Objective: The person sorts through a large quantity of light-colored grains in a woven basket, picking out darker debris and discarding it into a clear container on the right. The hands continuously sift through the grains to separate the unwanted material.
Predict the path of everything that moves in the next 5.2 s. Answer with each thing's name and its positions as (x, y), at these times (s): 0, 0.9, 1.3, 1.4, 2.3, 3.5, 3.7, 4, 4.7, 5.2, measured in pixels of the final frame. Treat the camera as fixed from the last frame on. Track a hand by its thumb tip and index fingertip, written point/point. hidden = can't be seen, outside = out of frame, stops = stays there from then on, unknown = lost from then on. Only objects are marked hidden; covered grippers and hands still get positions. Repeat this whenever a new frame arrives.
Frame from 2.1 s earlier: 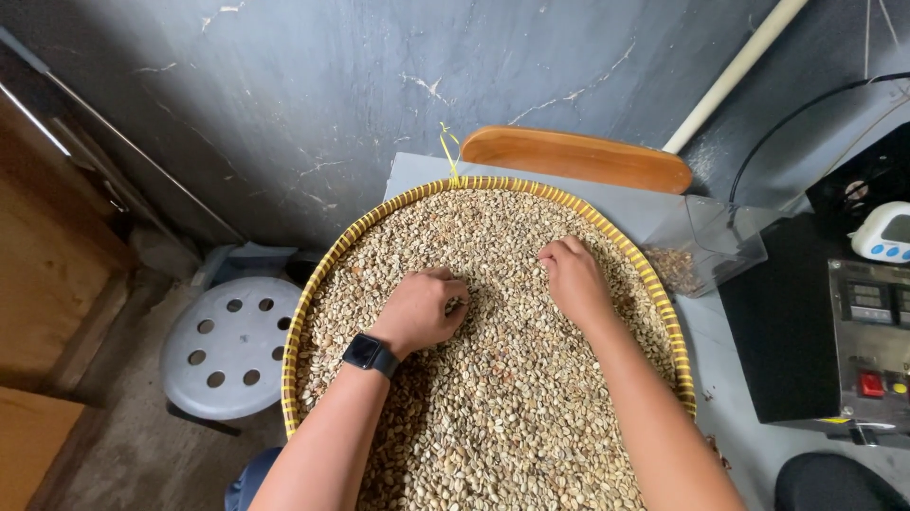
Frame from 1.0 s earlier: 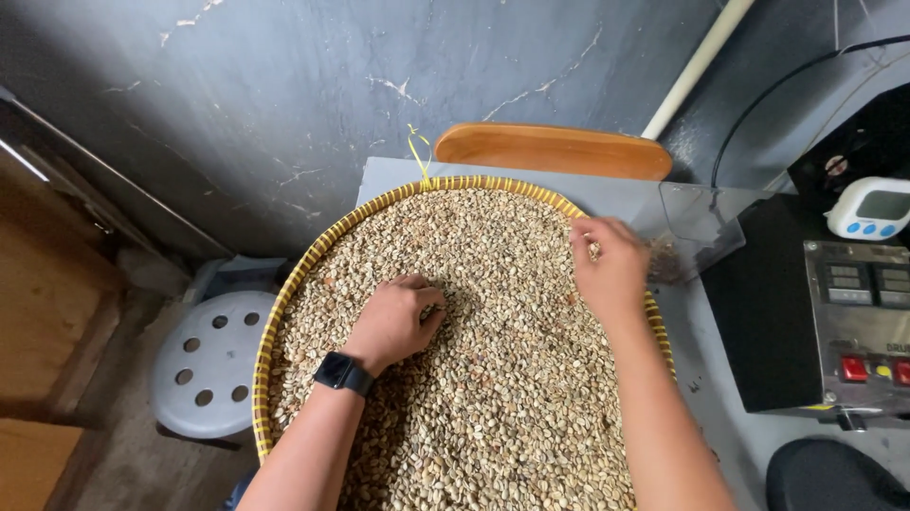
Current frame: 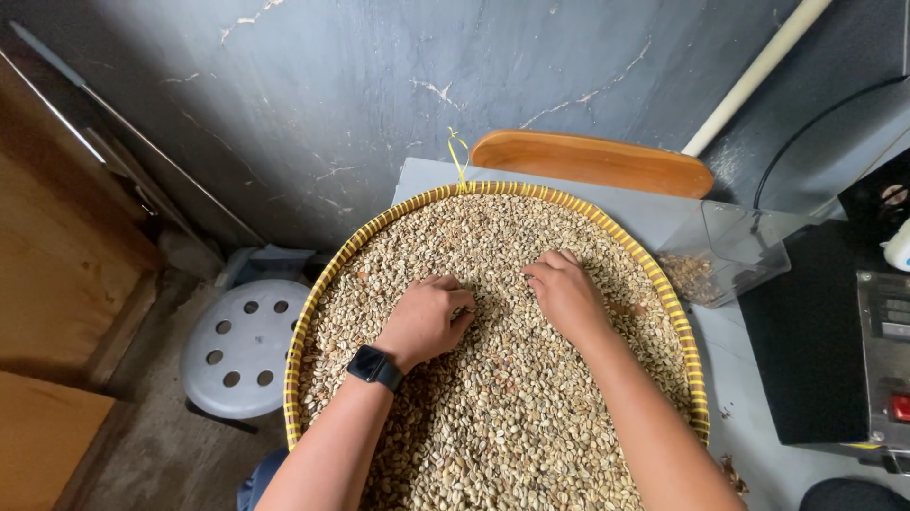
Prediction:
small dark bean fragment: (528, 277) (653, 237) (742, 248) (742, 244) hidden hidden hidden hidden hidden hidden
left hand: (470, 321)/(471, 312) (470, 321)/(471, 312) (475, 316)/(471, 314) (474, 315)/(471, 313) (469, 320)/(469, 312) (479, 309)/(477, 294) (491, 323)/(498, 304) (480, 324)/(480, 310) (477, 317)/(480, 308) (503, 321)/(483, 267)
right hand: (534, 283)/(527, 276) (645, 237)/(647, 232) (745, 258)/(743, 240) (745, 258)/(742, 240) (571, 285)/(564, 281) (743, 256)/(742, 248) (658, 238)/(653, 229) (519, 312)/(508, 306) (537, 284)/(532, 285) (741, 261)/(745, 253)

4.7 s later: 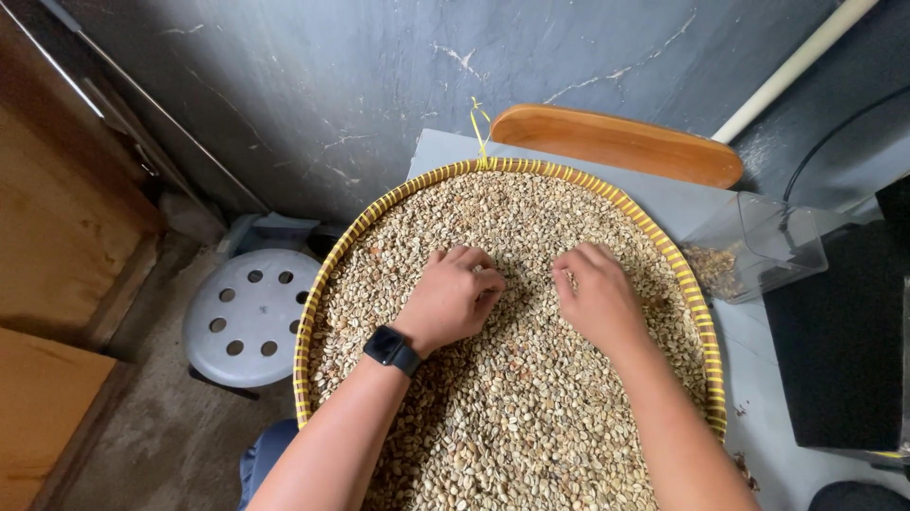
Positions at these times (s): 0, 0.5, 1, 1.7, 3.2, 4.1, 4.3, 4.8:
left hand: (494, 302)/(497, 293) (521, 307)/(502, 250) (537, 328)/(514, 261) (528, 308)/(503, 240) (591, 494)/(618, 460) (449, 232)/(447, 227) (456, 237)/(456, 233) (461, 244)/(462, 236)
right hand: (558, 271)/(552, 271) (773, 259)/(778, 250) (773, 253)/(774, 247) (764, 225)/(768, 220) (548, 292)/(543, 286) (506, 353)/(500, 345) (503, 352)/(497, 344) (514, 330)/(507, 333)

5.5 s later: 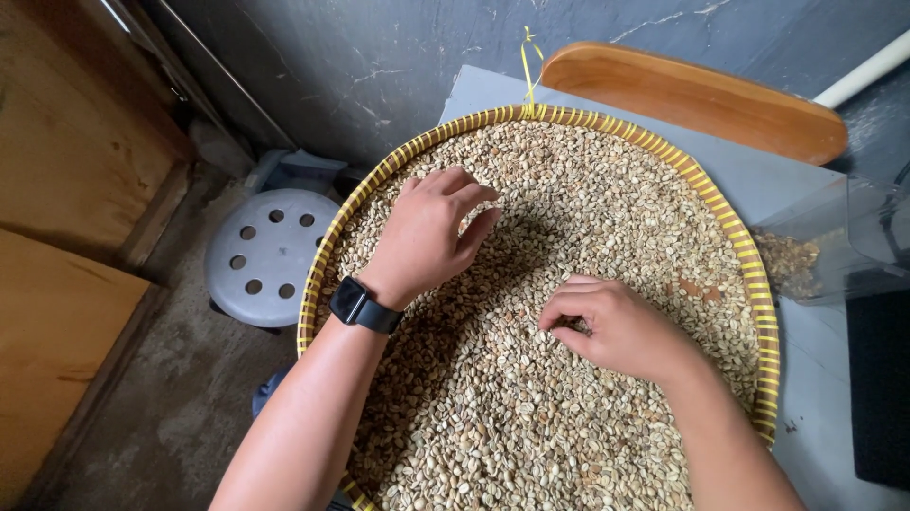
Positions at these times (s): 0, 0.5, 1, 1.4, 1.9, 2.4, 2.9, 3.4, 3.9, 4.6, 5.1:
small dark bean fragment: (546, 329) (545, 326) (634, 250) hidden hidden hidden hidden hidden hidden hidden hidden
left hand: (490, 214)/(496, 199) (494, 217)/(498, 205) (499, 224)/(495, 213) (513, 243)/(512, 229) (495, 256)/(506, 258) (513, 300)/(519, 294) (527, 318)/(530, 311) (517, 266)/(510, 268) (555, 285)/(549, 294) (508, 251)/(495, 197) (608, 373)/(581, 273)
right hand: (557, 331)/(543, 334) (557, 331)/(537, 327) (639, 268)/(626, 249) outside (895, 243)/(895, 236) (854, 223)/(865, 202) (606, 295)/(596, 278) (606, 338)/(599, 331) (589, 323)/(582, 322) (608, 291)/(602, 251) (610, 286)/(607, 275)

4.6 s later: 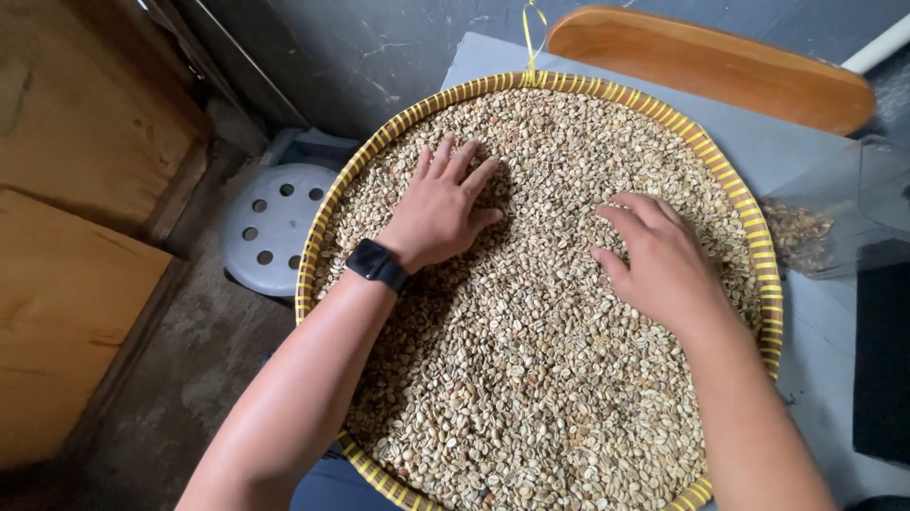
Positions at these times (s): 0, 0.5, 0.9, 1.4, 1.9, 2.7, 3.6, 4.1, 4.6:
left hand: (504, 216)/(493, 163) (596, 333)/(577, 238) (615, 414)/(649, 327) (561, 278)/(547, 215) (508, 215)/(509, 191) (501, 204)/(501, 186) (546, 297)/(546, 296) (540, 314)/(539, 311) (539, 312)/(538, 307)
right hand: (603, 255)/(599, 216) (607, 252)/(605, 242) (611, 242)/(605, 240) (617, 249)/(617, 242) (616, 245)/(603, 232) (557, 305)/(548, 300) (570, 304)/(572, 304) (582, 303)/(576, 295) (589, 292)/(578, 297)

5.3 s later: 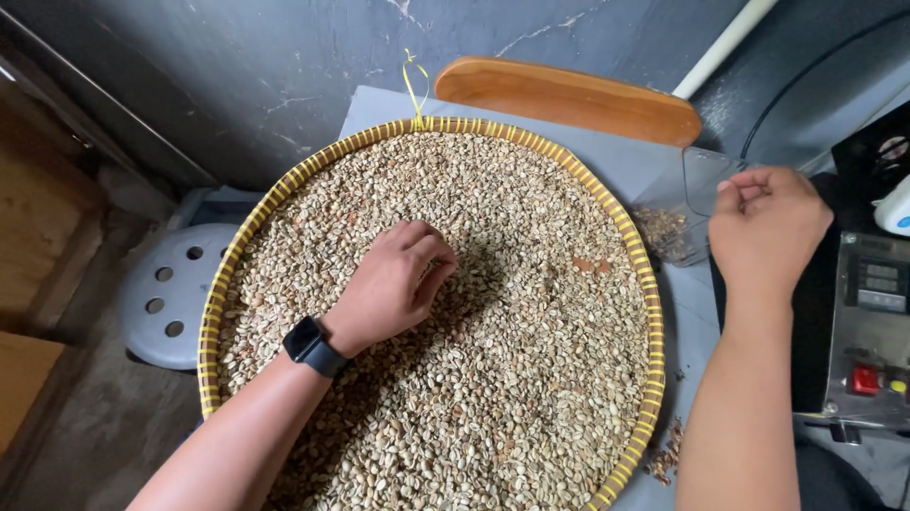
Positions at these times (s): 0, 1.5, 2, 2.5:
left hand: (443, 267)/(448, 267) (430, 254)/(427, 248) stops
right hand: (736, 190)/(731, 190) (480, 321)/(475, 325) (481, 322)/(480, 331) (477, 316)/(476, 322)

